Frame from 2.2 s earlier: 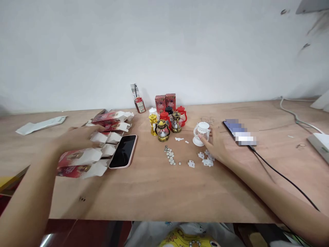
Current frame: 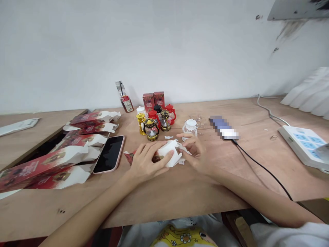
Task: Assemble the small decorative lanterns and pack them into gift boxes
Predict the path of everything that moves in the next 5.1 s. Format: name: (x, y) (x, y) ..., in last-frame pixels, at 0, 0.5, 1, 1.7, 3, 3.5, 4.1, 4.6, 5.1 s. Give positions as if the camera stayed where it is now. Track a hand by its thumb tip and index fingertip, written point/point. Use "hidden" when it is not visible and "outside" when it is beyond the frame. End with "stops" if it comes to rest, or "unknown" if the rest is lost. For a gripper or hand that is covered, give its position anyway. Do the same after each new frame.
white lantern: (190, 128) (190, 128) (190, 128) (190, 128) (190, 128) (190, 128) (190, 128) (191, 130) (171, 139)
red gift box: (157, 155) (159, 155) (160, 157) (159, 159) (160, 157) (160, 158) (157, 148) (162, 146) (156, 155)
left hand: (169, 162)/(172, 153) (170, 165)/(173, 157) (170, 165)/(170, 148) (170, 168)/(171, 157) (175, 165)/(173, 149) (176, 167)/(173, 153) (161, 154)/(140, 126) (167, 156)/(150, 145) (173, 161)/(155, 148)
right hand: (182, 150)/(184, 148) (183, 150)/(176, 147) (182, 151)/(179, 146) (175, 162)/(174, 157) (177, 157)/(177, 154) (174, 163)/(173, 149) (169, 177)/(163, 159) (187, 133)/(187, 117) (181, 124)/(180, 96)

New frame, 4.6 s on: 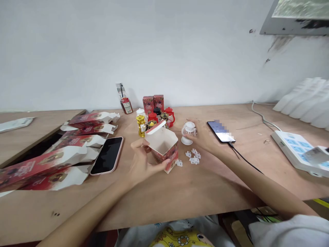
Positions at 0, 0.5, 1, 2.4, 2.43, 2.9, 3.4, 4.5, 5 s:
white lantern: (189, 132) (173, 140) (167, 137) hidden hidden hidden hidden hidden hidden
red gift box: (163, 147) (159, 154) (163, 153) (166, 153) (166, 153) (181, 107) (170, 102) stops
gold and black round lantern: (152, 123) (152, 123) (152, 123) (152, 123) (152, 123) (152, 123) (152, 123) (155, 128) (183, 145)
left hand: (167, 158)/(150, 146) (172, 162)/(155, 150) (172, 160)/(156, 147) (168, 161)/(159, 143) (168, 161)/(156, 142) (162, 158)/(157, 137) (159, 153)/(160, 154) (165, 163)/(166, 157) (167, 161)/(167, 161)
right hand: (185, 136)/(186, 120) (182, 126)/(180, 100) (167, 151)/(165, 130) (172, 150)/(159, 145) (172, 151)/(159, 145) (186, 115)/(188, 85) (169, 103)/(169, 95) (168, 130)/(163, 125) (177, 149)/(183, 138)

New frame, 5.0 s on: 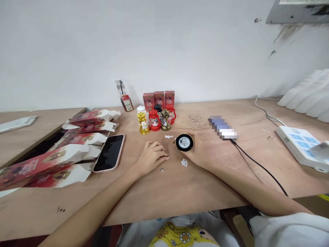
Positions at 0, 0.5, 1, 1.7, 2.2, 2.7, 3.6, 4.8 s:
gold and black round lantern: (185, 142) (181, 145) (177, 150) (178, 145) (181, 146) (178, 148) (179, 144) (174, 151)
silver button battery: hidden hidden hidden hidden (163, 155) (167, 149) hidden hidden
silver button battery: hidden hidden hidden hidden hidden hidden (162, 149) (171, 150)
left hand: (169, 158)/(169, 158) (170, 158)/(169, 158) (169, 151)/(171, 151) (164, 149)/(167, 148) (164, 157)/(163, 159) (165, 149)/(165, 149) (163, 149)/(163, 150) (168, 151)/(170, 150)
right hand: (179, 146)/(184, 135) (182, 148)/(181, 138) (178, 151)/(177, 141) (184, 147)/(181, 138) (183, 149)/(181, 139) (181, 150)/(178, 141) (182, 148)/(180, 139) (179, 152)/(175, 144)

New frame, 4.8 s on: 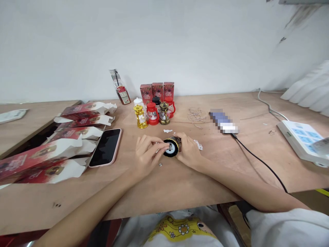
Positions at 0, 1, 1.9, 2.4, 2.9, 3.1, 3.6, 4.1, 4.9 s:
gold and black round lantern: (172, 146) (172, 146) (191, 127) (181, 136) (178, 138) (173, 144) stops
white battery cover: hidden hidden (180, 157) (178, 158) (173, 149) (171, 146) stops
left hand: (165, 147)/(167, 145) (166, 151)/(172, 146) (180, 163)/(179, 160) (176, 158)/(174, 157) (169, 151)/(167, 153) (168, 148)/(167, 151) (168, 148)/(164, 153) (173, 151)/(166, 155) (171, 148)/(164, 156)
right hand: (177, 147)/(173, 138) (175, 147)/(173, 138) (182, 132)/(191, 122) (177, 140)/(183, 129) (178, 143)/(180, 132) (175, 146)/(175, 136) stops

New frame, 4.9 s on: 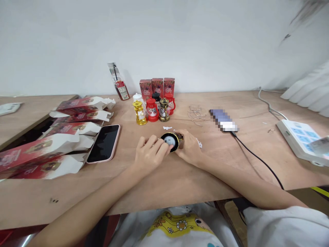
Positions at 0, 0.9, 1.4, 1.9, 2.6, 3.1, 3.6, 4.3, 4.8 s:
gold and black round lantern: (172, 142) (174, 145) (169, 141) (170, 139) (171, 139) (185, 125) (183, 128) stops
small white pull tab: hidden hidden hidden hidden hidden (169, 128) (166, 128) (164, 124) (184, 124)
left hand: (170, 145)/(163, 153) (174, 149)/(166, 142) (173, 149)/(163, 139) (171, 147)/(161, 140) (174, 148)/(165, 139) (165, 126)/(165, 126) (164, 128)/(163, 129) (161, 123)/(163, 125) (181, 121)/(182, 123)
right hand: (174, 144)/(174, 133) (173, 145)/(173, 136) (176, 143)/(172, 133) (176, 141)/(175, 130) (178, 140)/(175, 128) (180, 132)/(187, 121) stops

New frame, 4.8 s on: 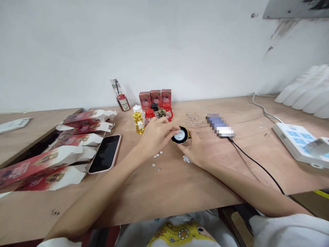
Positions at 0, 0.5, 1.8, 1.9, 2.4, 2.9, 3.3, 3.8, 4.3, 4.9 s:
gold and black round lantern: (181, 136) (181, 136) (185, 128) (197, 121) (206, 118) (193, 121) (186, 127) (170, 155) (172, 140) (179, 134)
thin wire lantern handle: hidden hidden hidden hidden (190, 124) (171, 119) (166, 112) (164, 104) (164, 115) (169, 117)
left hand: (177, 130)/(178, 131) (177, 133)/(176, 136) (176, 125)/(175, 125) (180, 124)/(179, 124) (191, 132)/(191, 133) (167, 110)/(169, 113) (161, 106)/(162, 106) (157, 96)/(158, 106) (164, 108)/(160, 123) (170, 111)/(164, 124)
right hand: (178, 141)/(181, 129) (179, 142)/(180, 131) (184, 134)/(188, 123) (191, 127)/(199, 118) (197, 124)/(208, 118) (187, 129)/(197, 118) (188, 126)/(193, 120) (167, 159)/(166, 147) (173, 150)/(179, 140) (179, 143)/(186, 135)

